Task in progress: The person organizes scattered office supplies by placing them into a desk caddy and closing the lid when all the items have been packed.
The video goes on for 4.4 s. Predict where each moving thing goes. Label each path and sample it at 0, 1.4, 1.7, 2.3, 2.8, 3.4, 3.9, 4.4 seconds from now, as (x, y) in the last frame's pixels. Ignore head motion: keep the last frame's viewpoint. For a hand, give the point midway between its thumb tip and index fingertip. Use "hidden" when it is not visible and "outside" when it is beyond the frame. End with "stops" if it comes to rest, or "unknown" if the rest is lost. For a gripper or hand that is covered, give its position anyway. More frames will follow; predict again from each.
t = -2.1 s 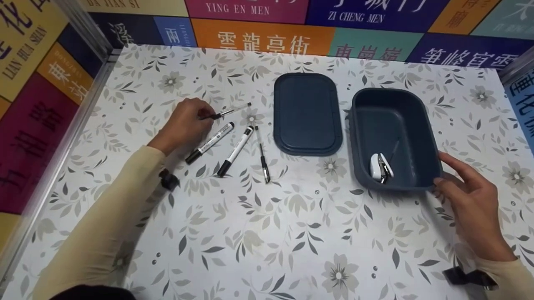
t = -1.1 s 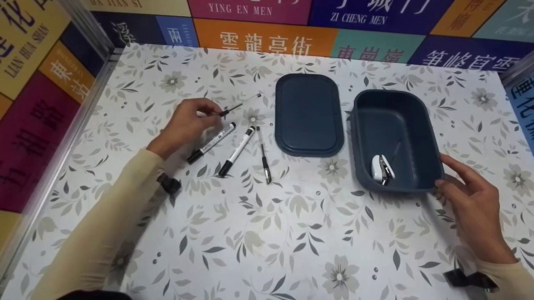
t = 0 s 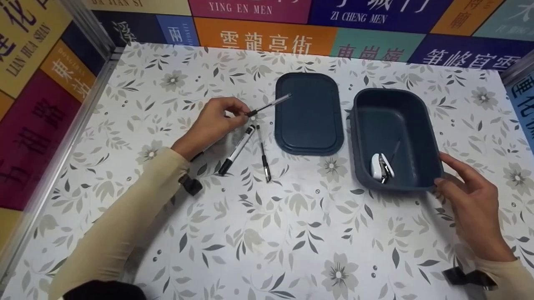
clear pen with black grip: (264, 107) (321, 100) (333, 102) (360, 109) (374, 113) (394, 110) (388, 134) (377, 144)
left hand: (254, 113) (304, 106) (316, 109) (338, 116) (351, 119) (373, 117) (385, 118) (379, 111)

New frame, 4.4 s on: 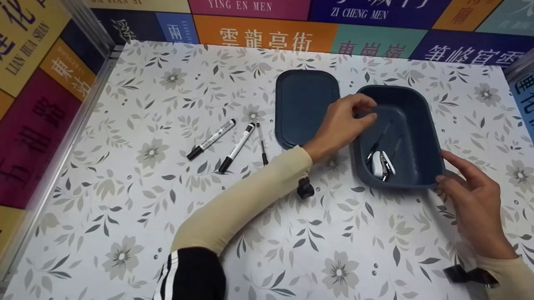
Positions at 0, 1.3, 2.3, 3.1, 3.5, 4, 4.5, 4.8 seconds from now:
left hand: (380, 108) (359, 112) (321, 116) (271, 113) (244, 113) (226, 123) (219, 132) (215, 135)

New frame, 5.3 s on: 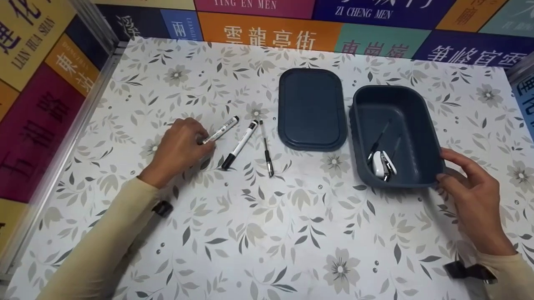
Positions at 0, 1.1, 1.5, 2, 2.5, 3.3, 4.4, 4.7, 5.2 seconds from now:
white marker with black cap: (215, 136) (223, 132) (232, 128) (249, 132) (258, 127) (296, 119) (321, 116) (328, 115) (345, 116)
left hand: (215, 139) (221, 136) (230, 131) (246, 135) (257, 131) (293, 125) (316, 121) (324, 121) (341, 124)

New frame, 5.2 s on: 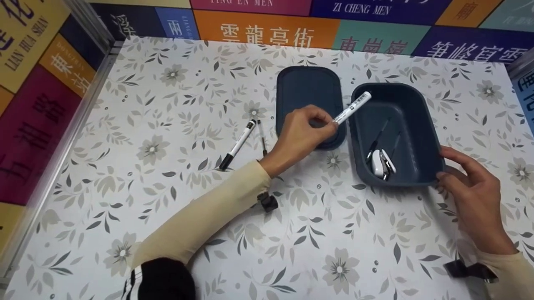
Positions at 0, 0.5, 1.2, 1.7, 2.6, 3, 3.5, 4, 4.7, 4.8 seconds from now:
white marker with black cap: (343, 116) (365, 118) (386, 118) (388, 117) (387, 131) stops
left hand: (339, 123) (359, 125) (381, 127) (385, 124) (375, 114) (370, 119) (357, 122) (338, 127) (323, 125) (321, 125)

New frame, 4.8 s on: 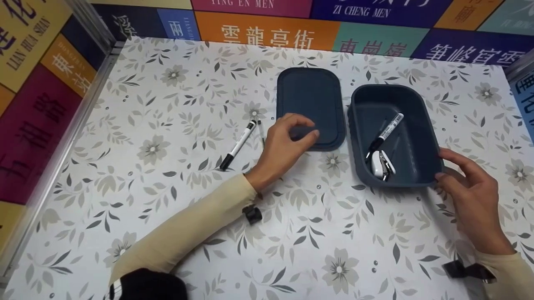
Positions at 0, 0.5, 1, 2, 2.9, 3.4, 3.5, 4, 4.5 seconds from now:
left hand: (321, 126) (312, 127) (306, 127) (270, 128) (253, 133) (250, 143) (248, 144) (241, 150) (238, 154)

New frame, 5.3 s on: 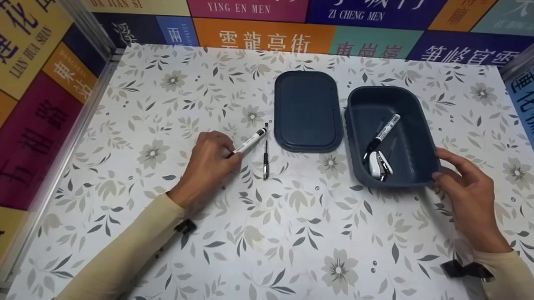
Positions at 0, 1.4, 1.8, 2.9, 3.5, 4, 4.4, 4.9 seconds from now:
white marker with black cap and black band: (243, 148) (259, 146) (272, 141) (305, 130) (320, 124) (336, 119) (346, 119) (369, 123)
left hand: (243, 153) (256, 148) (266, 146) (297, 136) (313, 128) (329, 125) (340, 123) (363, 127)

